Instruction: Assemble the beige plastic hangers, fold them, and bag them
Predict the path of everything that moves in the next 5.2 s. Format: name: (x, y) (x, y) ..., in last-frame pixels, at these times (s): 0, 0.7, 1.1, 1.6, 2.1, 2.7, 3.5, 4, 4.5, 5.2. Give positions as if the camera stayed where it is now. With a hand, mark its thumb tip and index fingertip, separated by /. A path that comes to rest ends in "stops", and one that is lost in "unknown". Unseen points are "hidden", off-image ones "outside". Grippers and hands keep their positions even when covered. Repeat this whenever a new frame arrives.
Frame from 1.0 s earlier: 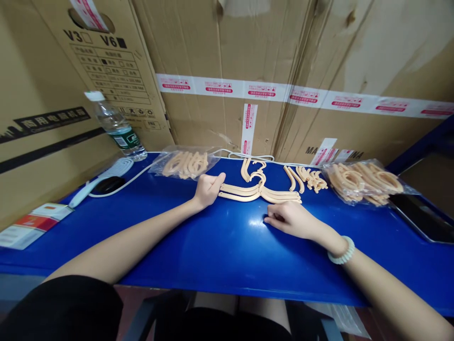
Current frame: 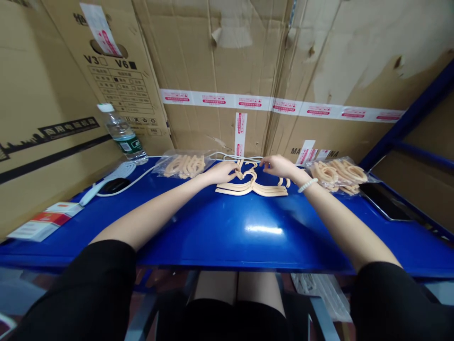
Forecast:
beige plastic hanger arm: (238, 169) (234, 171) (233, 171) (240, 167) (240, 180) (229, 186) (231, 188) (231, 188) (233, 182) (233, 181)
beige plastic hanger hook: (253, 162) (254, 162) (258, 159) (252, 173) (259, 169) (258, 174) (257, 176) (257, 176) (258, 179) (251, 176)
left hand: (235, 174)/(240, 174) (230, 176)/(236, 176) (232, 175)/(236, 177) (246, 177)/(248, 180) (247, 193)/(237, 176) (246, 190)/(239, 192) (248, 195)/(240, 197) (249, 195)/(241, 197) (249, 193)/(240, 187) (250, 194)/(241, 187)
right hand: (265, 170)/(260, 167) (259, 172)/(255, 170) (260, 163)/(262, 162) (260, 173)/(259, 171) (257, 186)/(261, 182) (253, 188)/(252, 189) (252, 190)/(255, 193) (252, 190)/(255, 193) (250, 192)/(253, 194) (268, 178)/(264, 178)

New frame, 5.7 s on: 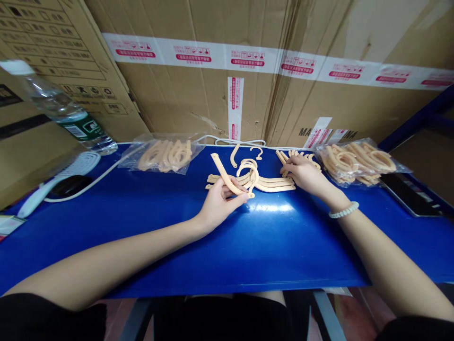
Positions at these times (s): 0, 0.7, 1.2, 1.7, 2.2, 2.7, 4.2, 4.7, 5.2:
beige plastic hanger arm: (228, 179) (227, 179) (224, 177) (224, 176) (224, 181) (224, 181) (233, 177) (222, 165) (227, 188)
beige plastic hanger hook: (251, 172) (250, 172) (246, 169) (238, 176) (238, 186) (237, 187) (252, 174) (263, 152) (253, 162)
beige plastic hanger arm: (283, 160) (279, 162) (277, 158) (267, 165) (268, 168) (275, 174) (273, 173) (285, 172) (271, 189)
left hand: (251, 196)/(239, 185) (251, 194)/(238, 182) (251, 193)/(236, 183) (250, 195)/(237, 185) (253, 198)/(241, 187) (256, 198)/(242, 187) (255, 200)/(248, 193) (227, 169)/(220, 163) (212, 183)/(209, 180)
right hand: (288, 171)/(281, 175) (276, 172)/(272, 173) (291, 157)/(289, 156) (272, 178)/(272, 177) (262, 189)/(273, 179) (257, 194)/(258, 191) (255, 196)/(257, 191) (281, 178)/(282, 170) (283, 189)/(285, 189)

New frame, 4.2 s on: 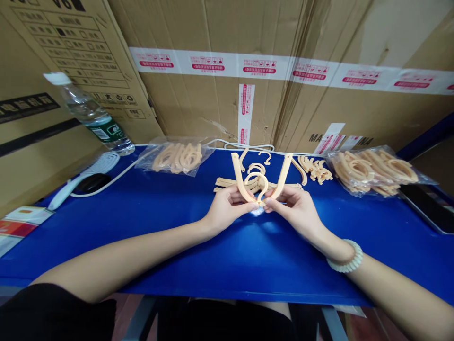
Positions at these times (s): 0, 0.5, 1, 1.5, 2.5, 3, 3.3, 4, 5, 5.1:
beige plastic hanger arm: (240, 182) (230, 169) (235, 192) stops
beige plastic hanger hook: (260, 180) (271, 158) (261, 168) (259, 175) stops
beige plastic hanger arm: (282, 180) (293, 178) (279, 195) (276, 199) (282, 196) stops
left hand: (262, 206)/(255, 198) (235, 174)/(229, 168) (220, 187)/(217, 184) (224, 194)/(218, 193) (224, 170)/(217, 178) (223, 171)/(222, 174) (224, 171)/(218, 179) (225, 175)/(225, 176) (221, 176)/(224, 176) (221, 176)/(223, 176)
right hand: (262, 202)/(265, 197) (289, 184)/(290, 177) (291, 196)/(293, 196) (291, 201)/(293, 202) (258, 222)/(260, 224) (260, 220)/(264, 223) (256, 222)/(267, 226) (255, 223)/(264, 225) stops

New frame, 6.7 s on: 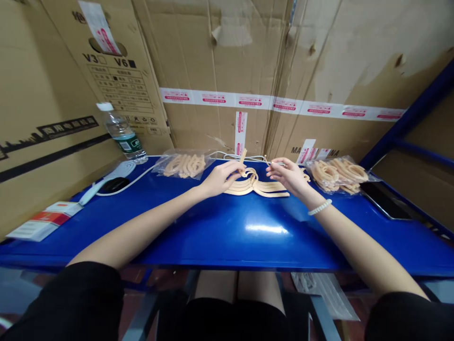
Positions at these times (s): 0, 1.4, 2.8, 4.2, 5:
beige plastic hanger arm: (242, 162) (228, 190) (233, 185) stops
beige plastic hanger hook: (268, 162) (256, 177) (251, 182) (243, 179) (241, 188)
beige plastic hanger arm: (280, 170) (280, 170) (280, 170) (252, 177) (252, 186)
left hand: (239, 173)/(244, 174) (246, 195)/(236, 198) (252, 202)/(246, 198) (252, 198)/(246, 191) (253, 202)/(251, 196)
right hand: (271, 163)/(272, 163) (252, 190)/(251, 192) (262, 181)/(258, 179) (258, 186)/(258, 188) (250, 196)/(250, 191)

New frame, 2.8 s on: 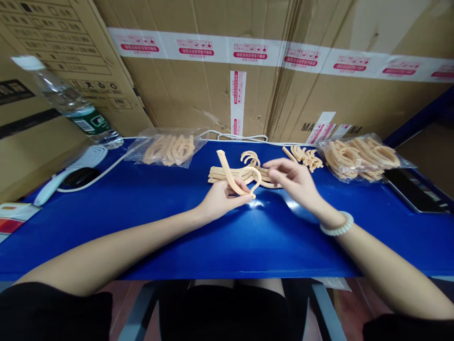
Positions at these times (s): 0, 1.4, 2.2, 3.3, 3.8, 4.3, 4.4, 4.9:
beige plastic hanger hook: (253, 173) (242, 170) (241, 181) (240, 174) (241, 174) (237, 178) stops
beige plastic hanger arm: (291, 156) (255, 168) (256, 180) (268, 168) (270, 167) (276, 168) stops
left hand: (255, 199)/(247, 194) (254, 195)/(247, 185) (256, 200)/(253, 191) (253, 196)/(240, 185) (253, 196)/(240, 185) (254, 196)/(242, 185) stops
right hand: (268, 172)/(264, 169) (264, 182)/(263, 182) (252, 193)/(252, 185) (262, 185)/(255, 183) (271, 189)/(261, 175) (265, 184)/(276, 144) (264, 186)/(275, 144) (260, 188)/(259, 173)

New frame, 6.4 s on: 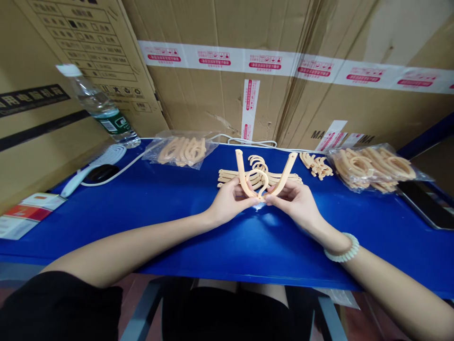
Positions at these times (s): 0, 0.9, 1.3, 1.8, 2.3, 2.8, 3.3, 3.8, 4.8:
beige plastic hanger arm: (243, 178) (235, 171) (242, 200) (243, 183) (244, 175) (246, 171) stops
beige plastic hanger hook: (261, 176) (268, 153) (262, 172) (264, 165) (265, 156) (266, 152) stops
beige plastic hanger arm: (284, 177) (286, 185) (281, 202) (281, 190) (282, 180) (283, 174) stops
stack of beige plastic hangers: (260, 175) (260, 175) (260, 175) (262, 173) (262, 165) (264, 161) stops
left hand: (264, 202)/(251, 189) (231, 168)/(226, 162) (228, 196)/(223, 194) (229, 175)/(228, 176) (229, 173)/(232, 171) (232, 175)/(235, 167) (242, 184)/(244, 178) (241, 184)/(244, 176) (243, 183)/(238, 186)
right hand: (263, 199)/(268, 193) (295, 187)/(300, 185) (298, 204)/(300, 202) (297, 190)/(297, 193) (298, 179)/(293, 176) (299, 174)/(295, 171) (288, 184)/(286, 181) (287, 183)/(284, 175) (275, 192)/(280, 196)

